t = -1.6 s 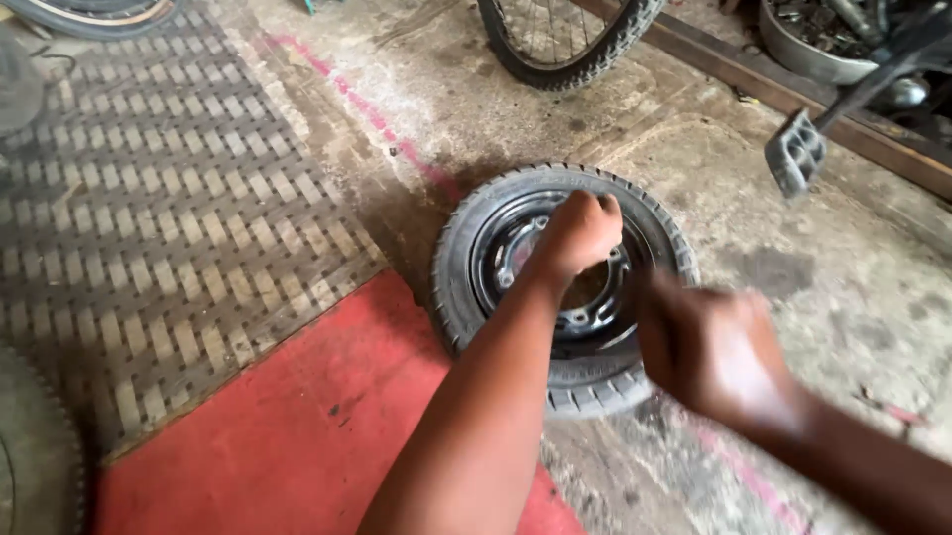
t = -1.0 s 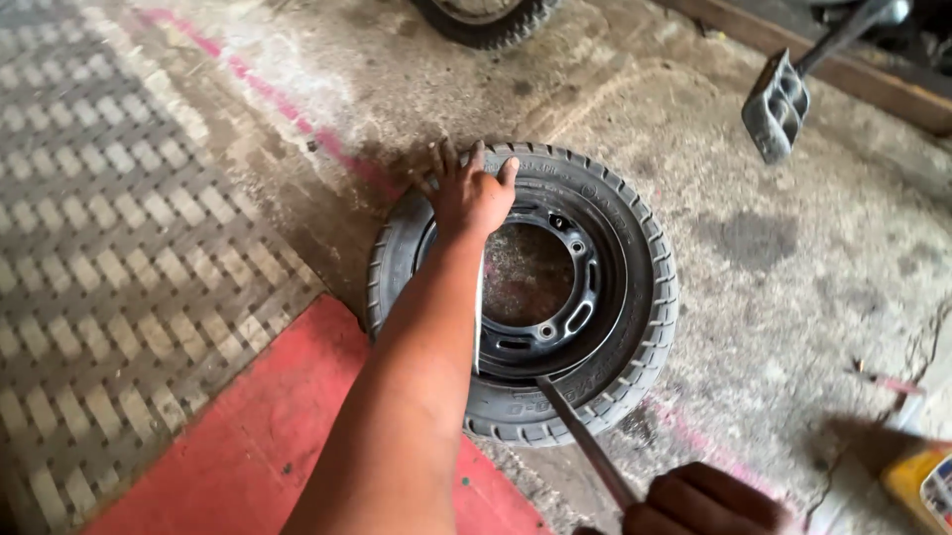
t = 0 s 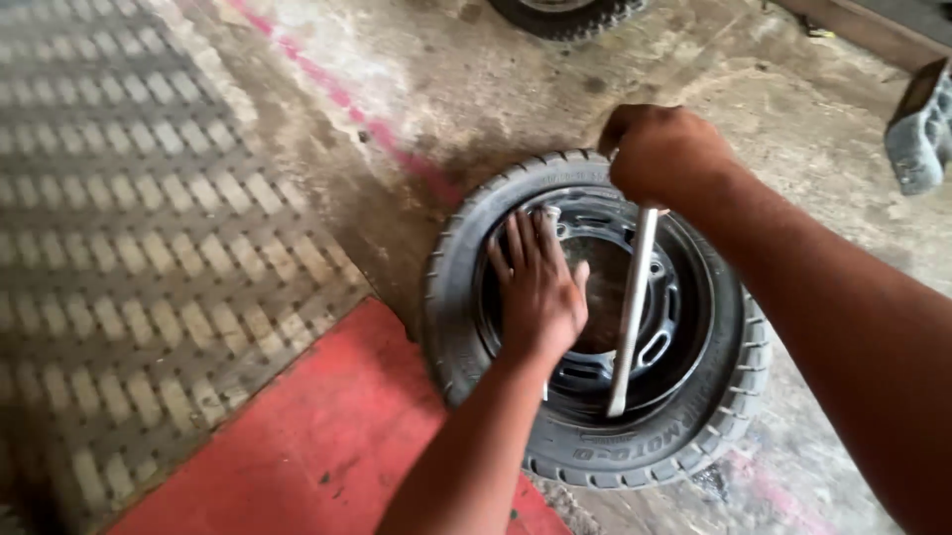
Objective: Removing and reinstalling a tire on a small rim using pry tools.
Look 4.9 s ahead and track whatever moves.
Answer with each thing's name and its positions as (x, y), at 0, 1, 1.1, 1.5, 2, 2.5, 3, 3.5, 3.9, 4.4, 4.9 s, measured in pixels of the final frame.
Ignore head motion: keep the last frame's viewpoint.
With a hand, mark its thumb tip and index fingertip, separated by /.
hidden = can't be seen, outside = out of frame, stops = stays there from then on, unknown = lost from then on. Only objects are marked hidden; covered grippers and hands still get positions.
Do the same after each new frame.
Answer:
small tire on black rim: (595, 317) (571, 377) (573, 383) (548, 378) (529, 367) (539, 386) (528, 392) (521, 383) (520, 378) (521, 378) (545, 378)
flat-tipped metal tire lever: (635, 305) (599, 349) (603, 355) (594, 358) (613, 362) (709, 468) outside outside outside hidden hidden
silver L-shaped socket wrench: (549, 297) (543, 274) (570, 306) (574, 315) (563, 307) (574, 304) (568, 307) (572, 306) (568, 304) (561, 307) (545, 335)
left hand: (581, 262)/(530, 214) (495, 341)/(517, 284) (512, 364)/(524, 320) (530, 365)/(512, 351) (526, 375)/(505, 330) (536, 368)/(513, 330) (531, 372)/(507, 334) (517, 369)/(507, 340) (519, 372)/(508, 340) (520, 378)/(513, 333) (455, 341)/(358, 307)
right hand: (631, 172)/(603, 152) (653, 213)/(679, 189) (658, 216)/(691, 182) (681, 231)/(676, 211) (701, 311)/(697, 283) (834, 529)/(846, 511) outside outside outside outside/(674, 530) outside/(609, 492)

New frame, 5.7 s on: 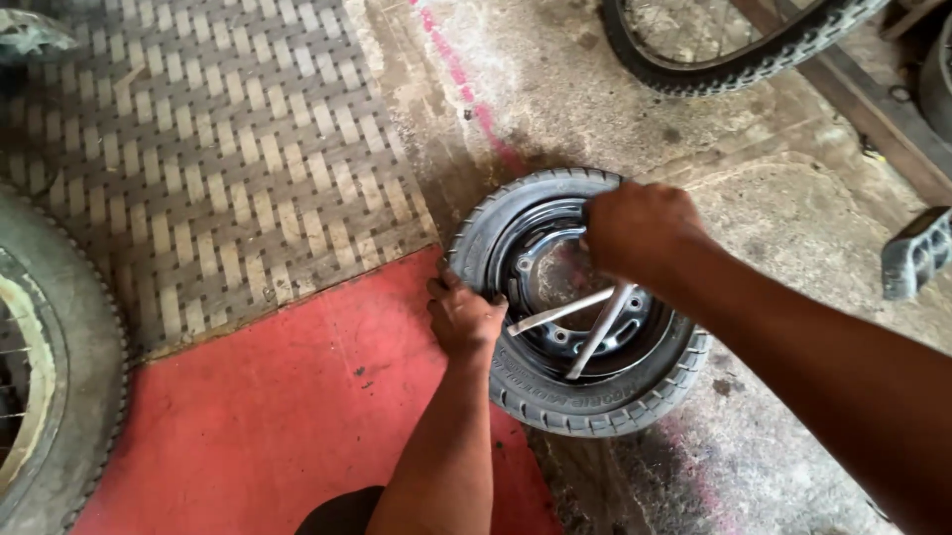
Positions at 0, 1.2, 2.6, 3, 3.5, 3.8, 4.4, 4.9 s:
small tire on black rim: (577, 302) (559, 293) (558, 348) (558, 348) (558, 348) (558, 343) (499, 329) (497, 327)
flat-tipped metal tire lever: (601, 327) (601, 310) (844, 432) (836, 367) (763, 424) (786, 437) (656, 460) (542, 476)
silver L-shaped socket wrench: (565, 309) (565, 309) (606, 334) outside outside outside stops
left hand: (502, 297)/(437, 261) (475, 285)/(414, 258) (556, 358)/(553, 349) (765, 518)/(769, 507) (523, 393)/(433, 414) (536, 388)/(428, 416) (426, 349)/(345, 309) (422, 334)/(352, 313)
right hand: (596, 248)/(613, 245) (600, 193)/(624, 169) outside (796, 467)/(786, 444) (743, 480)/(747, 491) (775, 488)/(779, 502) (697, 532)/(705, 503) outside

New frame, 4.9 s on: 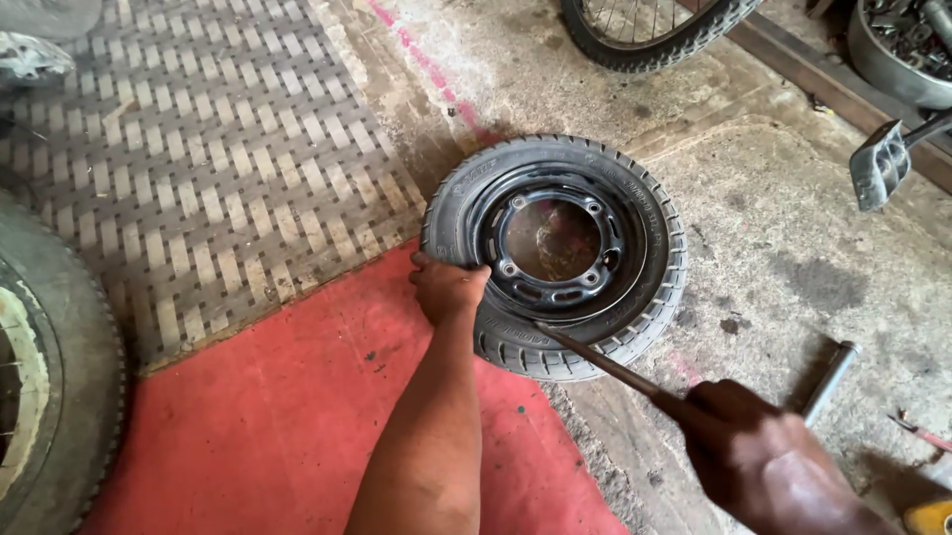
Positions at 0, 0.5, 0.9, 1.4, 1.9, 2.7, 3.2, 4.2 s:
small tire on black rim: (553, 256) (552, 253) (549, 258) (555, 265) (544, 255) (538, 253) (530, 262) (510, 252)
flat-tipped metal tire lever: (617, 372) (588, 368) (579, 322) (567, 264) (552, 239) (618, 313) (630, 240) (586, 357)
left hand: (489, 270)/(423, 261) (491, 268)/(414, 255) (491, 269)/(417, 258) (502, 274)/(421, 260) (492, 268)/(414, 257) (477, 262)/(407, 256) (508, 303)/(414, 313) (451, 277)/(371, 250)
right hand: (728, 448)/(690, 406) (653, 441)/(614, 390) (599, 332)/(596, 335) (552, 183)/(573, 182) (523, 140)/(547, 136) (674, 285)/(684, 290) (694, 285)/(704, 318) (637, 393)/(625, 372)

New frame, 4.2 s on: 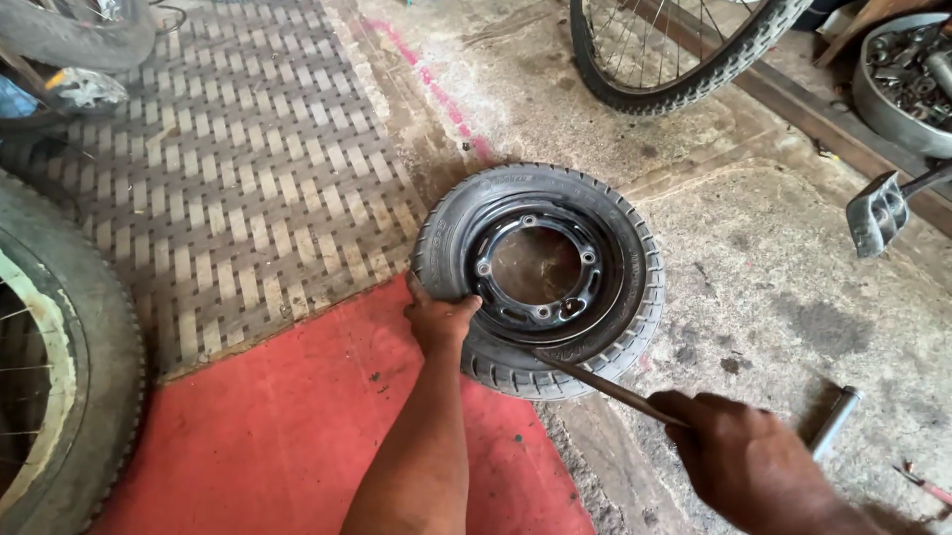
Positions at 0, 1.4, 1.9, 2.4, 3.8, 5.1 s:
small tire on black rim: (538, 279) (531, 279) (523, 263) (518, 275) (552, 281) (551, 276)
flat-tipped metal tire lever: (613, 389) (530, 273) (578, 284) (608, 328) (651, 359) (575, 283)
left hand: (479, 301)/(404, 270) (484, 299)/(409, 274) (473, 276)/(397, 263) (467, 285)/(391, 269) (490, 308)/(419, 259) (488, 304)/(419, 266)
right hand: (665, 429)/(652, 407) (506, 164)/(502, 162) (574, 177)/(600, 170) (670, 337)/(675, 327) (705, 394)/(693, 376) (534, 172)/(560, 164)

